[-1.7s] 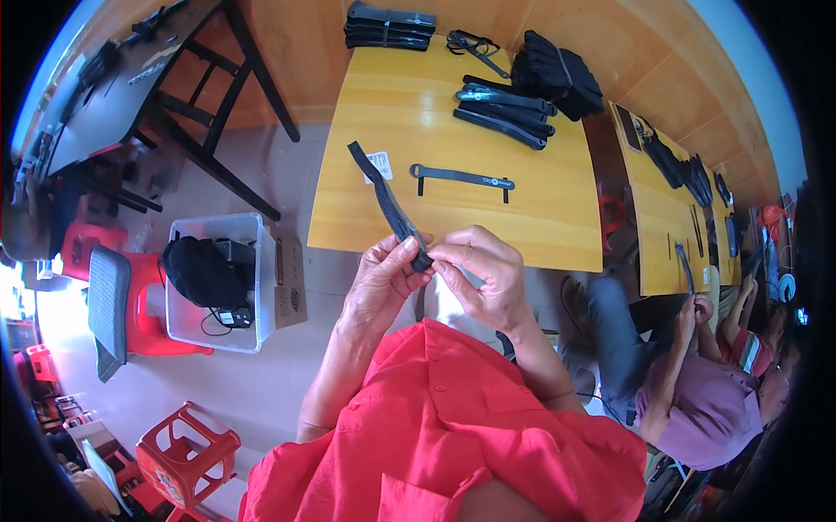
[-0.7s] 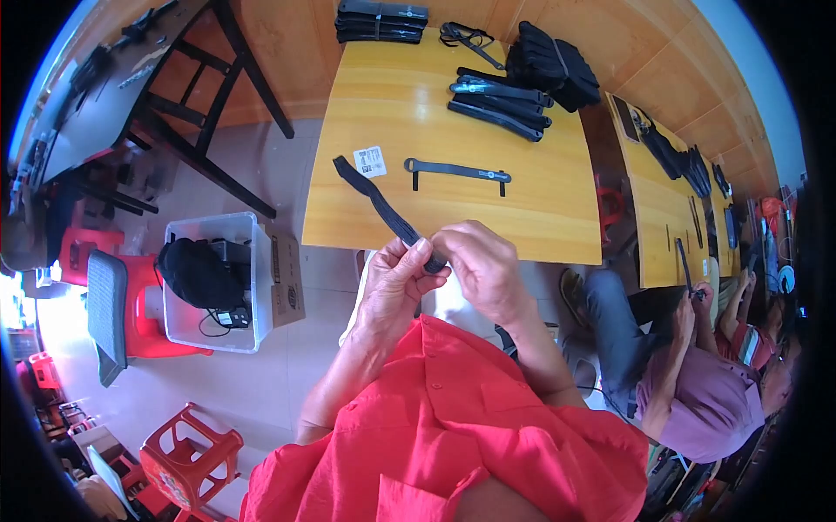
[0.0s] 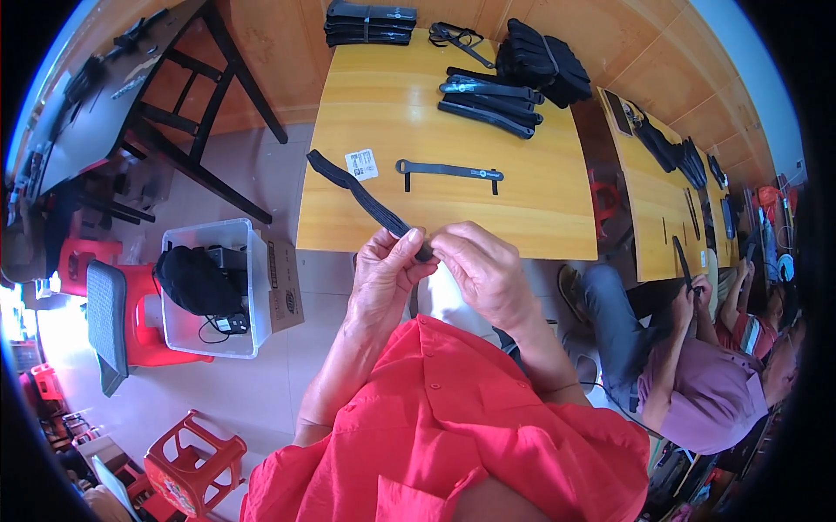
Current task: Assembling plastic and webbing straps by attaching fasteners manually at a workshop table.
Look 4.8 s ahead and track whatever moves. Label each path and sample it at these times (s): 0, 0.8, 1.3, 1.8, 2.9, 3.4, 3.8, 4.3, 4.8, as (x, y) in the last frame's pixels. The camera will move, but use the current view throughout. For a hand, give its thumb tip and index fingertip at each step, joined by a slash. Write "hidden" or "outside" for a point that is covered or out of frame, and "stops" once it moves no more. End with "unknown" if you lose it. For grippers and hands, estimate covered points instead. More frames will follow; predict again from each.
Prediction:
stack of black strap strips: (367, 202) (374, 195) (382, 200) (383, 196) (384, 195) (402, 199) (445, 208) (446, 230) (461, 252)
black strap strip with logo: hidden hidden hidden hidden hidden (439, 239) (455, 243) (443, 252) (486, 219)
left hand: (411, 231)/(417, 232) (426, 234)/(425, 228) (422, 234)/(430, 231) (419, 230)/(428, 227) (434, 243)/(435, 238) (437, 256)/(441, 249) (449, 290)/(457, 284) (433, 273)/(450, 260) (421, 300)/(440, 296)
right hand: (442, 257)/(440, 241) (450, 254)/(444, 240) (450, 243)/(448, 235) (446, 253)/(444, 235) (448, 244)/(445, 239) (457, 226)/(457, 223) (466, 225)/(464, 222) (459, 229)/(458, 227) (548, 147)/(545, 149)

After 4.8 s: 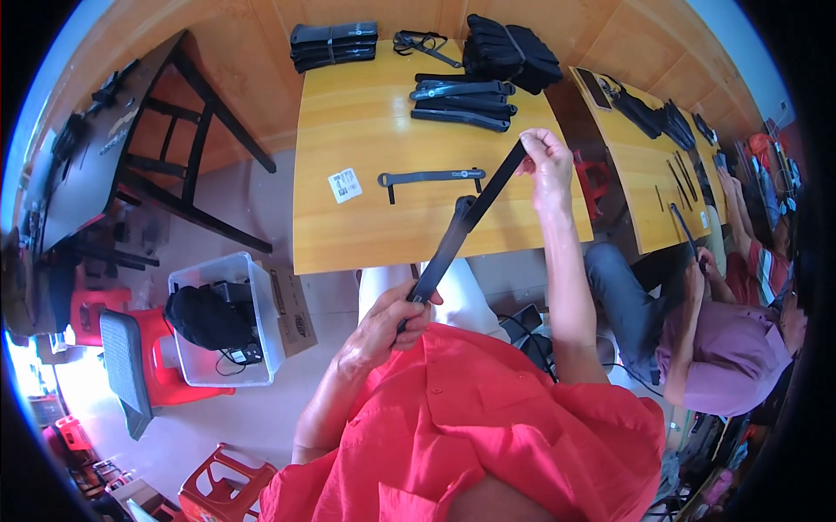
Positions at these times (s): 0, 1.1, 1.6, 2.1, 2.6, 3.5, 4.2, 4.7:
stack of black strap strips: (440, 257) (336, 215) (348, 180) stops
black strap strip with logo: (470, 219) (515, 193) (467, 239) (448, 241) (434, 204) (431, 183) stops
left hand: (417, 307)/(435, 301) (342, 231)/(334, 224) (439, 228)/(425, 197) (413, 253)/(411, 255) (380, 202)/(382, 207) (377, 187)/(378, 189) stops
right hand: (523, 136)/(520, 139) (582, 161)/(574, 160) (497, 231)/(487, 213) (497, 231)/(489, 219) (492, 204)/(490, 202) (482, 185)/(487, 185) stops

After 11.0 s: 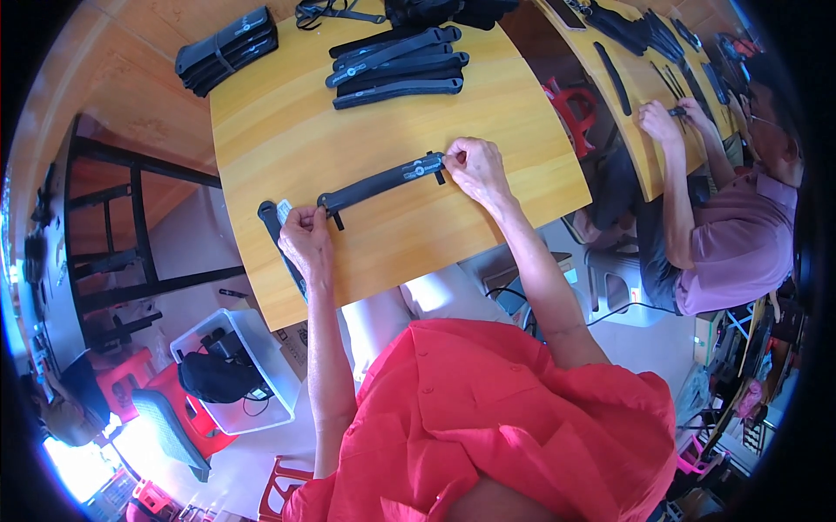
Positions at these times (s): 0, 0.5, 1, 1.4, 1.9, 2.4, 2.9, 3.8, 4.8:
left hand: (318, 208)/(316, 213) (319, 208)/(316, 213) (319, 208)/(317, 214) (320, 208)/(316, 213) (319, 206)/(315, 210) (317, 202)/(313, 207) (392, 221)/(357, 187) (392, 217)/(360, 180) unknown
right hand: (451, 158)/(451, 159) (452, 158)/(451, 160) (450, 158)/(450, 160) (450, 157)/(451, 159) (450, 156)/(452, 157) (449, 154)/(451, 153) (423, 193)/(421, 168) (399, 209)/(389, 174) (430, 184)/(440, 143)

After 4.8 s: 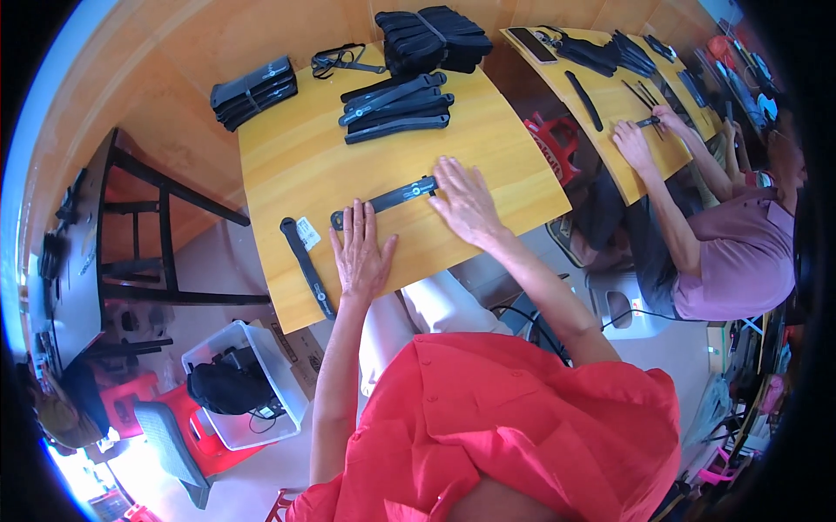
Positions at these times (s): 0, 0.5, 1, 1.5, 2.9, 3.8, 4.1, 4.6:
stack of black strap strips: (307, 268) (307, 268) (307, 268) (307, 268) (316, 289) (300, 292) stops
right hand: (428, 204)/(435, 170) (437, 210)/(438, 176) (425, 213)/(425, 180) (400, 221)/(399, 189) (367, 307)/(356, 297) (369, 313)/(356, 306) (372, 310)/(360, 305) (382, 305)/(366, 298)

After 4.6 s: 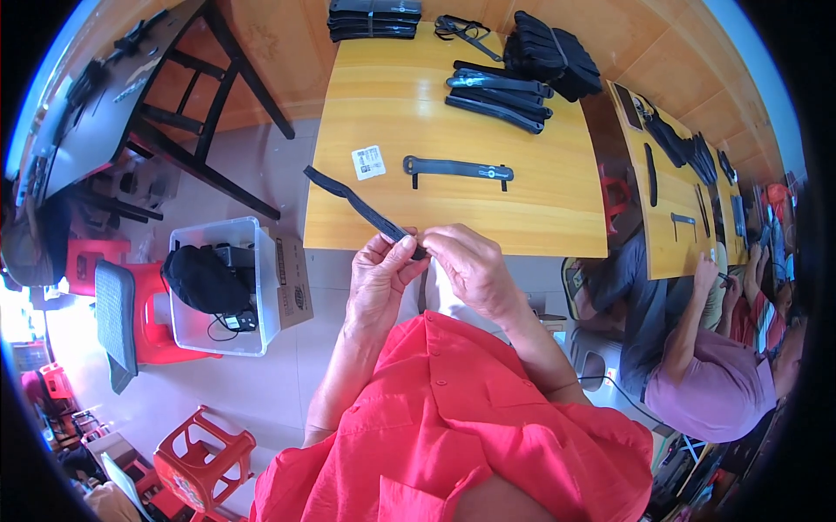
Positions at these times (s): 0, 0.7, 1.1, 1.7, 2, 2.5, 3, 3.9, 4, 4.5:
stack of black strap strips: (364, 210) (372, 208) (370, 199) (377, 193) (386, 195) (404, 189) (428, 201) (500, 203) (493, 205) (484, 187)
black strap strip with logo: hidden hidden hidden hidden hidden (442, 223) (429, 236) (515, 197) (509, 200) (490, 218)
left hand: (404, 240)/(410, 230) (412, 237)/(417, 227) (419, 238)/(419, 225) (427, 240)/(425, 227) (423, 240)/(427, 229) (439, 255)/(443, 243) (427, 243)/(442, 241) (498, 228)/(512, 237) (495, 225)/(509, 234) (477, 232)/(490, 235)
right hand: (437, 254)/(429, 239) (438, 247)/(434, 234) (442, 250)/(435, 232) (444, 230)/(439, 221) (442, 241)/(434, 229) (465, 209)/(463, 205) (443, 243)/(447, 238) (524, 175)/(523, 182) (518, 174)/(517, 180) (478, 222)/(480, 210)

